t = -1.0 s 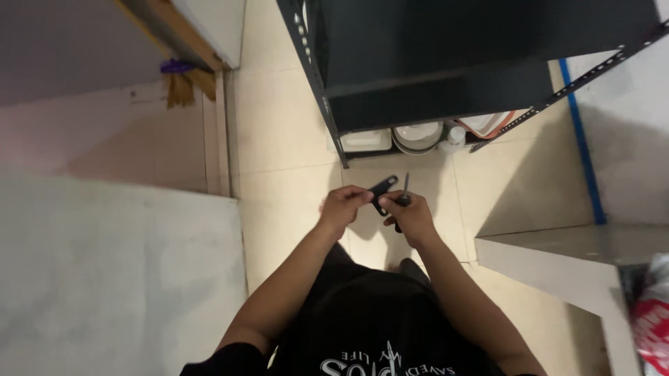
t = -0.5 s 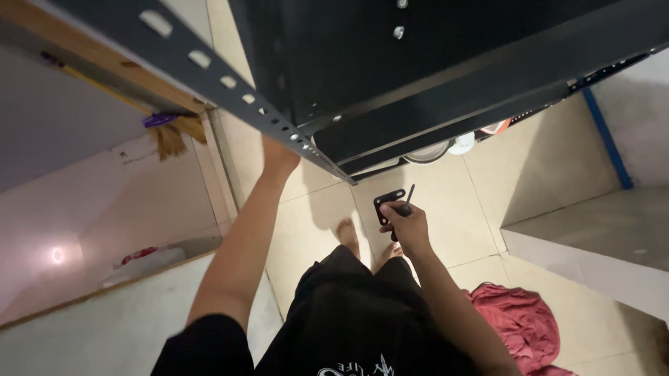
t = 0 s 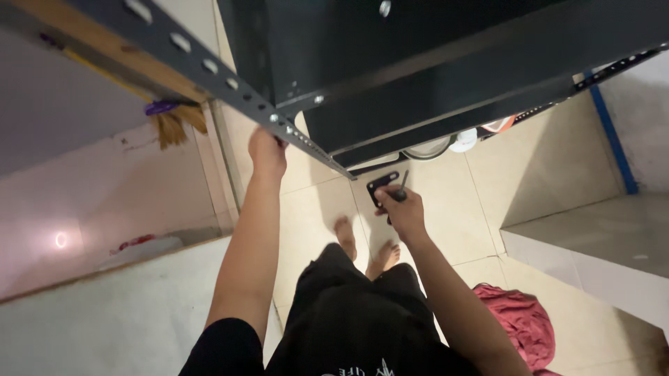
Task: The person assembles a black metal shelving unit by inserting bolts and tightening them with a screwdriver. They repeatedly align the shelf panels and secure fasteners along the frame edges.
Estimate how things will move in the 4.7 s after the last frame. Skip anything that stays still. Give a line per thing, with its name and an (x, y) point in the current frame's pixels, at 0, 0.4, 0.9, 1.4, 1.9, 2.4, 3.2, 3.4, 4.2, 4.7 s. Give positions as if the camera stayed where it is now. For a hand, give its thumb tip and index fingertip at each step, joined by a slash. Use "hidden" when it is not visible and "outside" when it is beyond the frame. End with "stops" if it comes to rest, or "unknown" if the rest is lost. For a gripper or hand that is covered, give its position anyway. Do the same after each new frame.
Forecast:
black-handled screwdriver: (399, 195) (378, 171) (359, 163) (362, 169) (362, 151) (361, 140) (355, 141) (356, 141) (364, 139) (357, 145)
black L-shaped corner bracket: (378, 186) (358, 167) hidden hidden hidden hidden (333, 141) stops
left hand: (271, 127)/(280, 125) (309, 139)/(316, 145) (315, 138)/(311, 150) (314, 138)/(307, 149) (300, 121)/(321, 121) (300, 111)/(322, 102) (300, 130)/(318, 126) (302, 126)/(317, 123) (300, 114)/(314, 114) (305, 133)/(321, 123)
right hand: (379, 193)/(379, 194) (359, 167)/(361, 163) (337, 163)/(339, 161) (339, 165)/(342, 163) (339, 148)/(342, 146) (341, 140)/(338, 133) (332, 139)/(332, 136) (333, 138)/(333, 136) (343, 131)/(343, 132) (336, 139)/(335, 138)

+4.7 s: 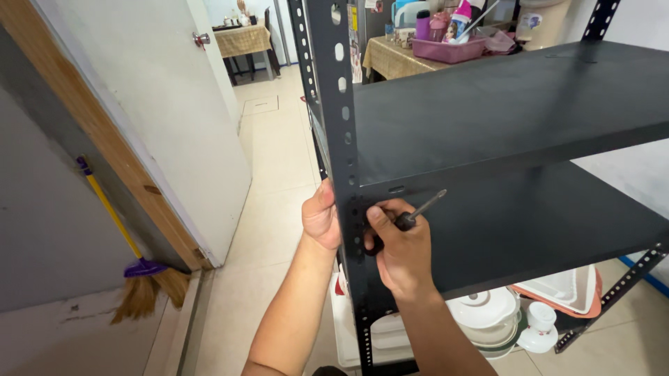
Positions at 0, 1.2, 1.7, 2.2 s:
black-handled screwdriver: (406, 221) (402, 221) (409, 222) (417, 252)
left hand: (325, 189)/(353, 174) (324, 193)/(348, 177) (324, 195)/(342, 199) (326, 190)/(348, 187)
right hand: (371, 208)/(369, 210) (370, 213)/(371, 213) (375, 216)/(378, 211) (372, 238)/(378, 229)

